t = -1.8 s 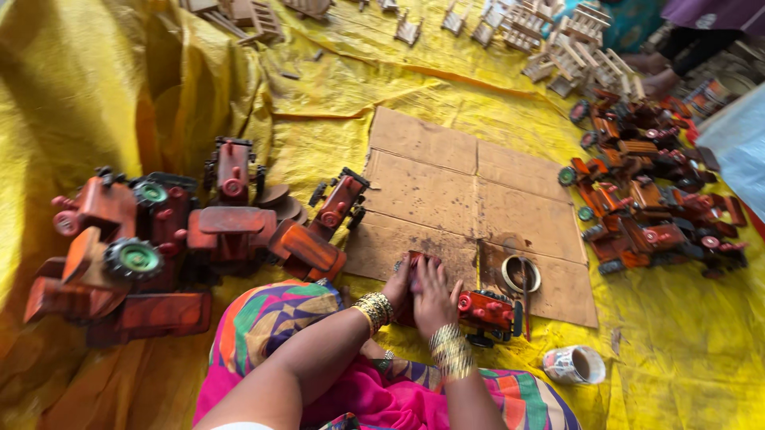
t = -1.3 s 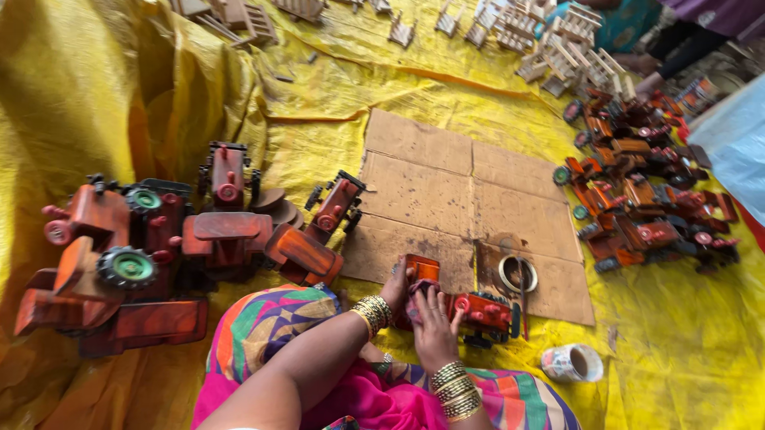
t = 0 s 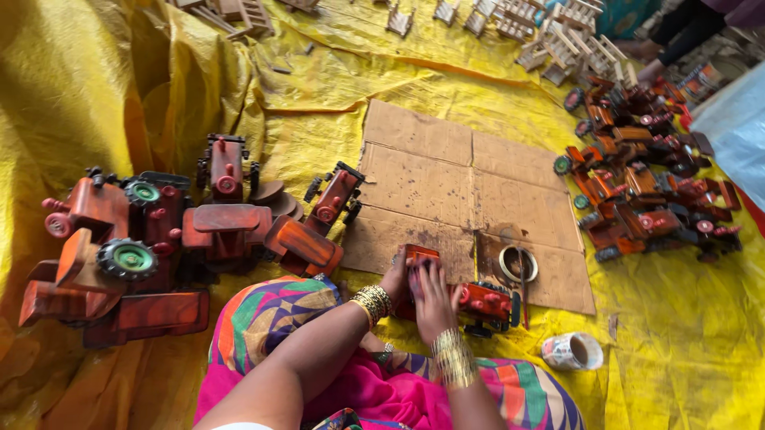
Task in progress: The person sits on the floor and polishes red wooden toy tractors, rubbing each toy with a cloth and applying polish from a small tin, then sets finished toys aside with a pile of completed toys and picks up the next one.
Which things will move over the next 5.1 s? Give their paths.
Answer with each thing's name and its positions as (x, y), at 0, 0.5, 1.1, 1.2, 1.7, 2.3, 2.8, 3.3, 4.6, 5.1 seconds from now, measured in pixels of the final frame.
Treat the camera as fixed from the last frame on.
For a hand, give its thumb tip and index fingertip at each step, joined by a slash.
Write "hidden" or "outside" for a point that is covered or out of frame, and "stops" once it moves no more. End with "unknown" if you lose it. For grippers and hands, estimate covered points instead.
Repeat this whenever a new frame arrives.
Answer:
purple-stained polishing cloth: (417, 275) (417, 246) (412, 250) (412, 251) (412, 258) (412, 281) (422, 280) (415, 251) (414, 261) (413, 278)
right hand: (417, 293)/(423, 265) (420, 257)/(428, 233) (414, 264)/(427, 233) (414, 267)/(422, 235) (413, 277)/(417, 247) (405, 307)/(413, 276) (418, 298)/(433, 272) (415, 259)/(427, 237) (409, 276)/(425, 249) (407, 299)/(420, 269)

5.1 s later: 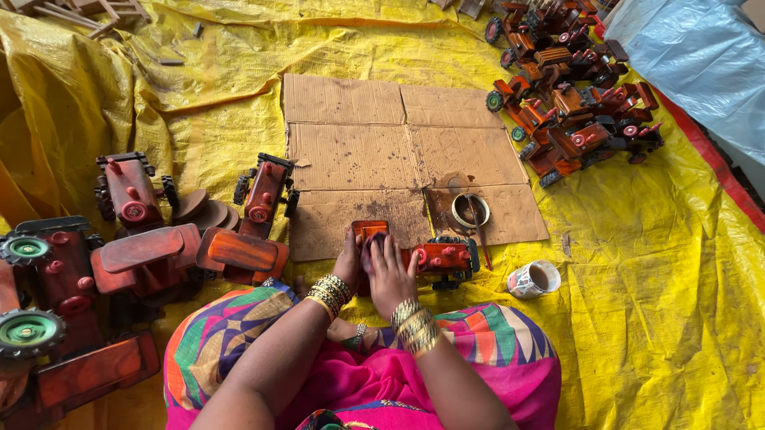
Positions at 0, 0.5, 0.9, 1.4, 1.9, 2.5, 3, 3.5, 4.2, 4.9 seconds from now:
purple-stained polishing cloth: (372, 250) (375, 256) (370, 229) (369, 239) (374, 254) (373, 260) (366, 234) (362, 226) (360, 224) (366, 220)
right hand: (370, 272)/(376, 240) (371, 281)/(379, 248) (370, 250)/(379, 219) (370, 262)/(373, 230) (372, 280)/(375, 248) (370, 285)/(375, 252) (368, 251)/(373, 220) (364, 242)/(366, 211) (361, 237)/(368, 207) (367, 235)/(367, 208)

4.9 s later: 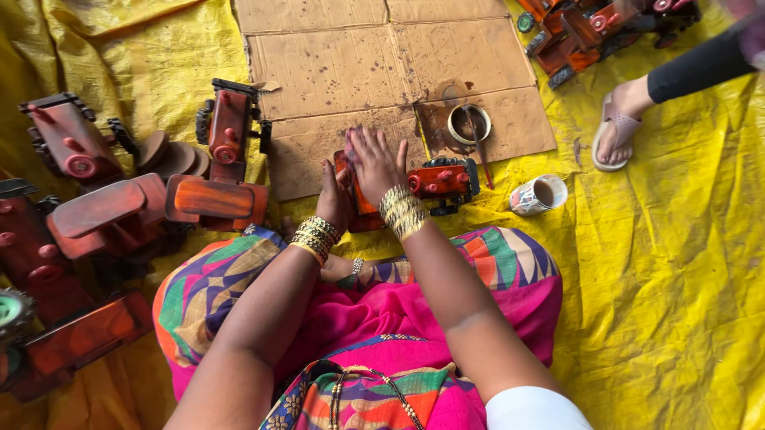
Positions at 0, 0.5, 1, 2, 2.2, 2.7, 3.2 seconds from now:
red wooden toy tractor: (406, 186) (397, 187) (390, 189) (389, 190) (391, 190) (398, 189) (402, 191)
purple-stained polishing cloth: (353, 145) (364, 213) (446, 190) (417, 193) (419, 208) (422, 197) (434, 201)
left hand: (324, 161)/(365, 157) (314, 158)/(363, 161) (352, 184)/(349, 177) (374, 195)/(335, 178) (374, 193)/(342, 180) (386, 208)/(354, 180) (389, 219)/(363, 190)
right hand: (356, 162)/(352, 131) (379, 247)/(360, 225) (449, 193)/(447, 179) (416, 200)/(422, 184) (420, 199)/(432, 186) (435, 189)/(428, 186) (450, 199)/(441, 196)

